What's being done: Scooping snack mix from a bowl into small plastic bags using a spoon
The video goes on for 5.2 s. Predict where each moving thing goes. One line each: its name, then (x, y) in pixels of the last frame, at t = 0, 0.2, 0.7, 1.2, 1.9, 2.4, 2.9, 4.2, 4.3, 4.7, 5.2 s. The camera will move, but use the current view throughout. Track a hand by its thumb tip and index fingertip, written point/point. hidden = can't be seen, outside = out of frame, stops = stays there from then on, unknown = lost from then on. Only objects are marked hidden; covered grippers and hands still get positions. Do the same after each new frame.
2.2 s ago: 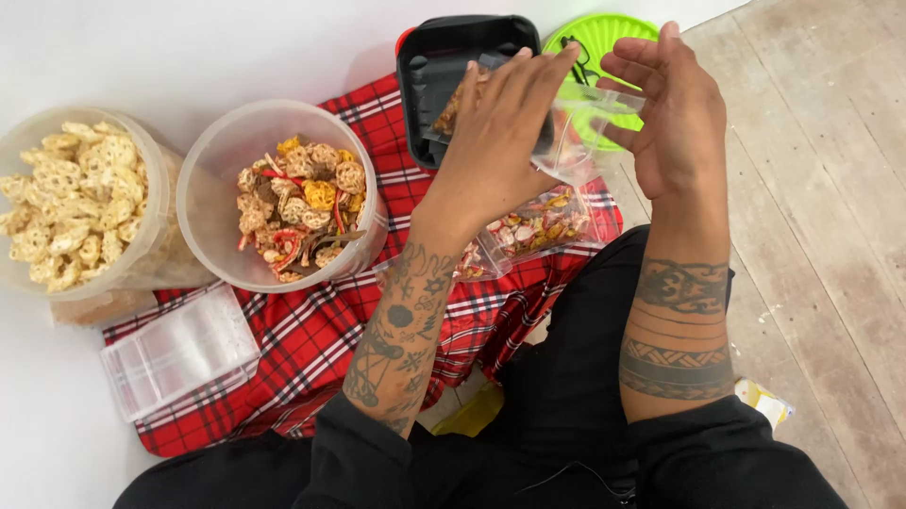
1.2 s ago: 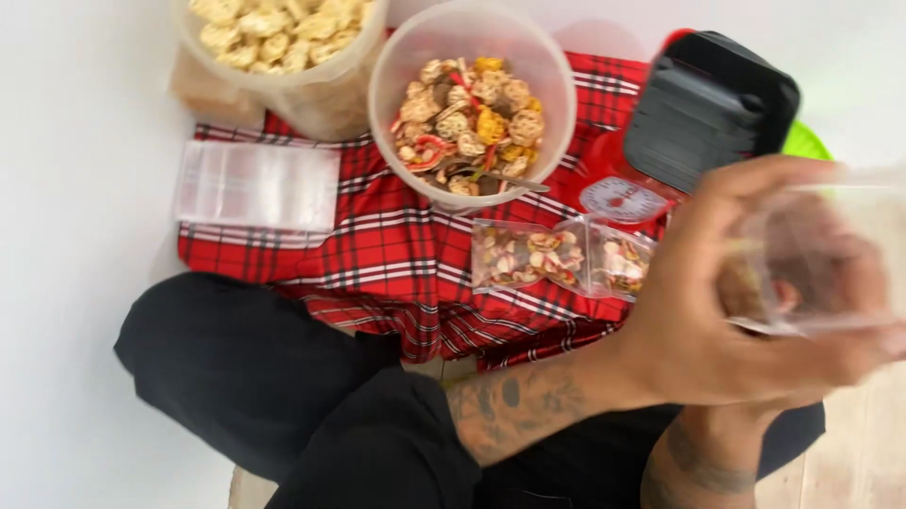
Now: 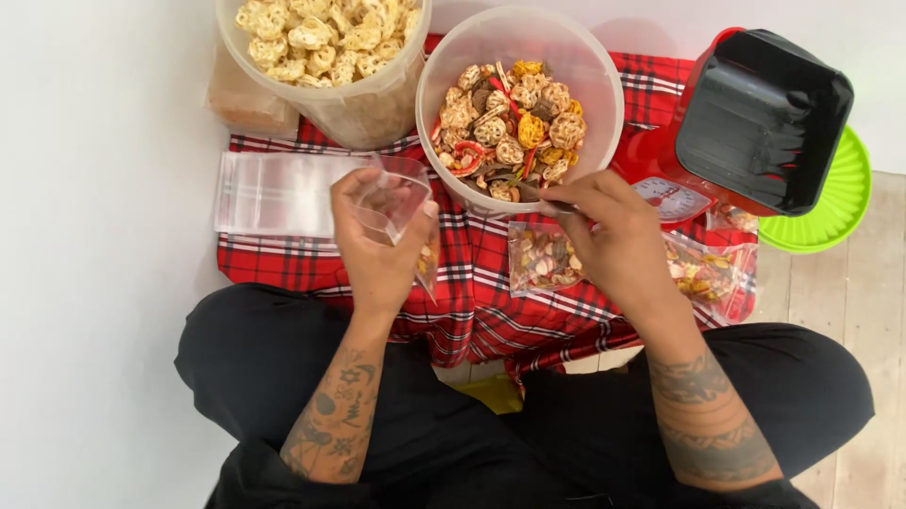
clear zip bag with snack mix: (399, 219) (400, 211) (407, 212) (418, 206) (406, 206) (404, 213) (420, 217) (426, 222) (415, 219) stops
metal spoon: (538, 195) (512, 177) (521, 157) (558, 131) (510, 153) (515, 134) (560, 127) (458, 230) (483, 192) (512, 143) (519, 137)
left hand: (432, 205)/(372, 170) (440, 210)/(379, 174) (447, 216)/(391, 178) (461, 215)/(399, 166) (445, 209)/(386, 158) (446, 221)/(389, 167) (456, 228)/(407, 171) (463, 232)/(410, 175) (449, 228)/(399, 173) (454, 223)/(400, 168) (459, 224)/(408, 168)
right hand: (544, 211)/(537, 195) (518, 190)/(513, 173) (541, 148)/(532, 142) (614, 111)/(599, 108) (518, 163)/(511, 153) (549, 128)/(536, 123) (615, 101)/(600, 103) (494, 219)/(464, 237) (548, 182)/(533, 205) (527, 151)/(517, 145) (564, 125)/(545, 133)

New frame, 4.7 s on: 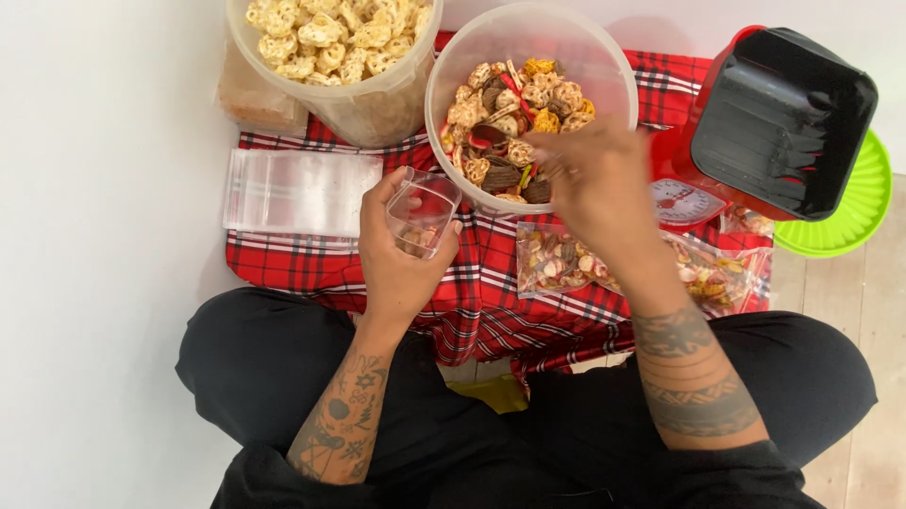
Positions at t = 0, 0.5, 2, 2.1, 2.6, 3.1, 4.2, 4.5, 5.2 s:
clear zip bag with snack mix: (422, 216) (427, 215) (442, 237) (441, 234) (416, 216) (417, 215) (425, 218) (426, 219) (439, 221)
metal spoon: (518, 144) (526, 137) (463, 239) (457, 237) (547, 160) (558, 108) (525, 143) (526, 154) (585, 133)
left hand: (459, 225)/(405, 169) (464, 226)/(413, 169) (477, 243)/(428, 186) (470, 238)/(427, 184) (453, 223)/(397, 172) (453, 222)/(400, 171) (463, 226)/(411, 171) (464, 228)/(413, 172) (472, 239)/(426, 174)
right hand: (534, 152)/(524, 147) (572, 126)/(552, 134) (501, 234)/(466, 244) (488, 229)/(465, 243) (582, 133)/(567, 155) (582, 104)/(578, 98) (544, 142)/(537, 144) (550, 142)/(544, 147) (660, 94)/(632, 100)

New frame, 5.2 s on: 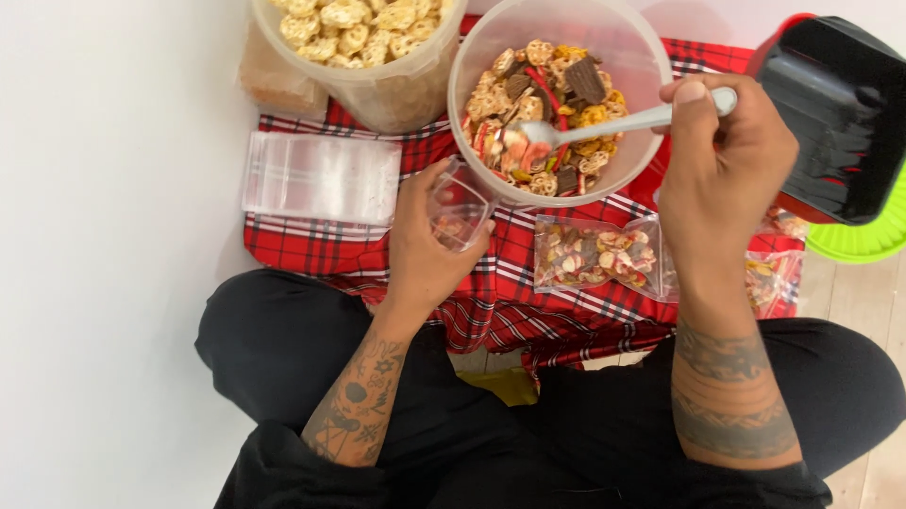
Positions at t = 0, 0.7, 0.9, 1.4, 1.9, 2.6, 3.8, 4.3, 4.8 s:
clear zip bag with snack mix: (459, 211) (452, 262) (449, 261) (448, 278) (445, 290) (437, 280) (441, 262) (478, 281) (719, 301)
metal spoon: (616, 124) (491, 242) (505, 228) (502, 235) (487, 269) (480, 261) (642, 116) (622, 172) hidden
left hand: (491, 230)/(447, 163) (470, 269)/(476, 202) (464, 263)/(475, 197) (442, 279)/(496, 222) (445, 282)/(505, 258) (435, 273)/(496, 231) (439, 261)/(485, 206) (474, 290)/(518, 215) (731, 350)/(767, 261)
right hand: (699, 85)/(668, 91) (529, 227)/(494, 244) (567, 204)/(518, 228) (566, 205)/(539, 237) (529, 258)/(502, 276) (526, 246)/(496, 258) (727, 122)/(700, 115) (627, 228)/(633, 132) outside

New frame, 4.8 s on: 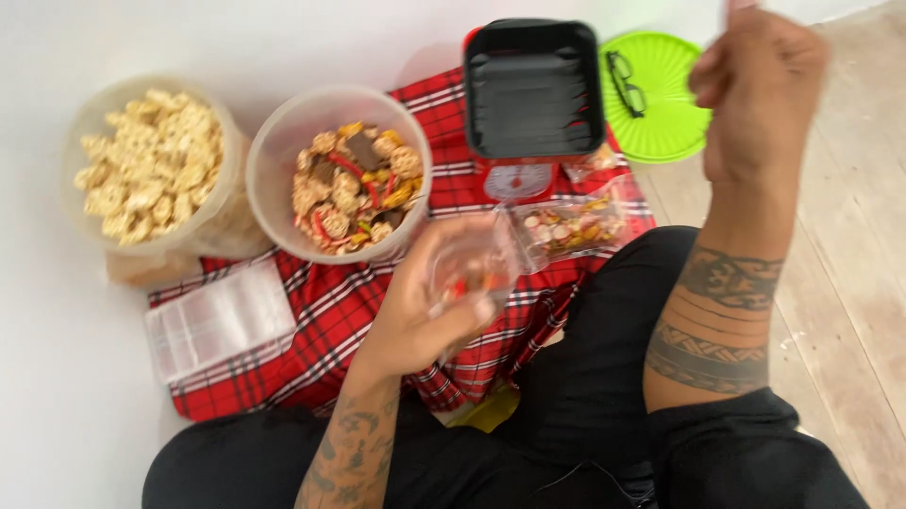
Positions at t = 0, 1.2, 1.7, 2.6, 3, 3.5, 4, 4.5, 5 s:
clear zip bag with snack mix: (471, 271) (602, 120) (602, 120) (608, 107) (631, 90) (348, 294) (273, 314) (293, 317) (305, 303)
metal spoon: hidden hidden hidden hidden hidden hidden (381, 207) (343, 224) (358, 197)
left hand: (494, 304)/(491, 225) (594, 180)/(618, 55) (586, 184)/(604, 63) (567, 122)/(620, 89) (680, 152)/outside (288, 213)/(310, 208) (235, 312)/(231, 250) (277, 309)/(248, 258) (308, 297)/(264, 255)
right hand: (733, 1)/(707, 65) (800, 3)/(720, 16) (780, 1)/(709, 23) (705, 19)/(662, 67) (684, 134)/(643, 38) (437, 208)/(428, 182) (412, 196)/(412, 167) (344, 225)/(340, 219) (359, 179)/(349, 181)

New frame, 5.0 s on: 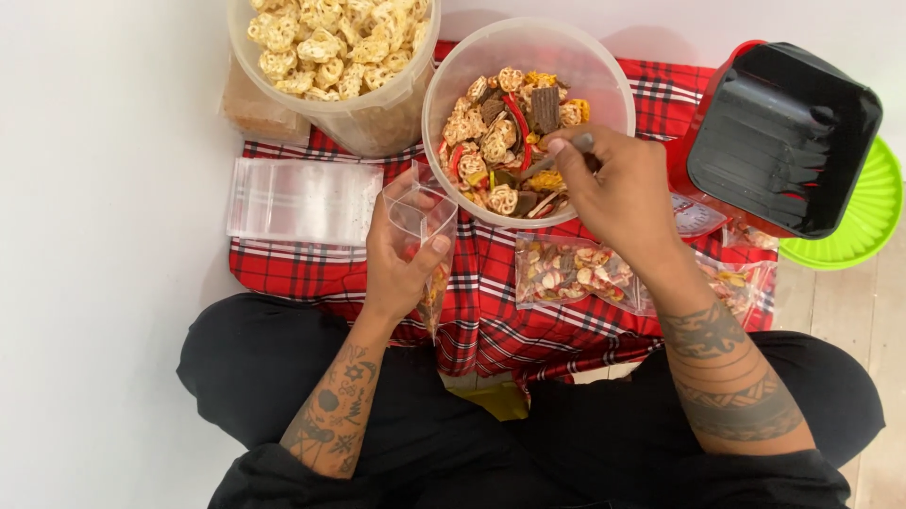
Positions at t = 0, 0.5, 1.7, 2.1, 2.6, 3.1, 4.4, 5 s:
clear zip bag with snack mix: (425, 240) (425, 235) (426, 221) (425, 220) (440, 228) (445, 242) (440, 274) (445, 230)
metal spoon: (541, 164) (539, 159) (514, 170) (542, 154) (559, 166) (464, 260) (474, 232) (519, 213)
left hand: (444, 241)/(410, 173) (446, 240)/(410, 170) (449, 252)/(410, 172) (453, 253)/(414, 176) (470, 255)/(421, 179) (473, 263)/(436, 189) (420, 252)/(456, 220) (456, 277)/(449, 233)
right hand: (556, 147)/(543, 144) (545, 161)/(539, 151) (530, 157)/(522, 155) (587, 134)/(573, 133) (609, 129)/(601, 134) (493, 256)/(465, 263) (499, 217)/(491, 211) (574, 195)/(542, 213)

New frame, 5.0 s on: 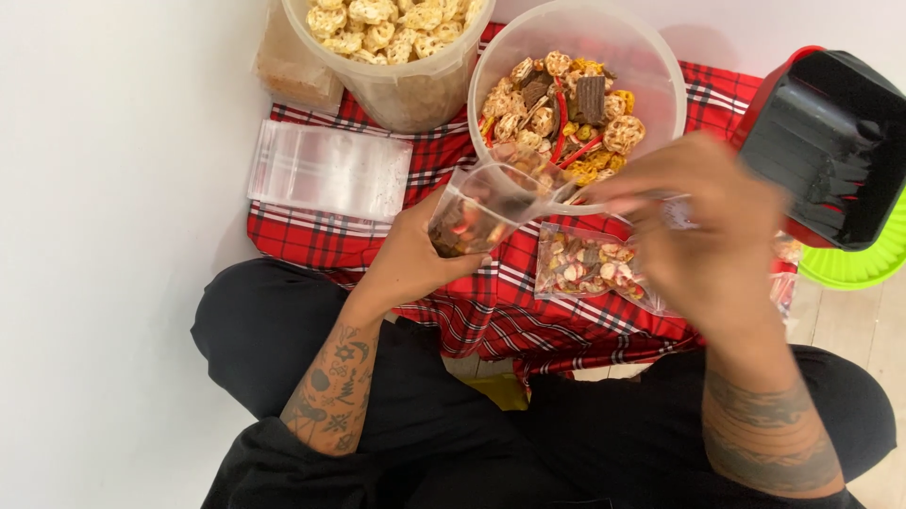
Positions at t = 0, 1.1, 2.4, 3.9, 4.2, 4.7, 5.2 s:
clear zip bag with snack mix: (481, 209) (414, 170) (433, 169) (463, 192) (436, 178) (445, 182) (446, 186)
metal spoon: (573, 194) (626, 125) (584, 135) (565, 190) (647, 122) (616, 137) (670, 123)
left hand: (489, 258)/(487, 212) (451, 215)/(417, 159) (465, 202)/(430, 157) (467, 227)/(460, 183) (459, 210)/(436, 172) (464, 214)/(444, 176) (433, 208)/(423, 163)
right hand: (632, 180)/(601, 195) (639, 123)/(627, 114) (600, 130)/(599, 122) (614, 199)/(597, 213) (661, 119)/(653, 114) (652, 106)/(640, 119) (749, 90)/(727, 100)

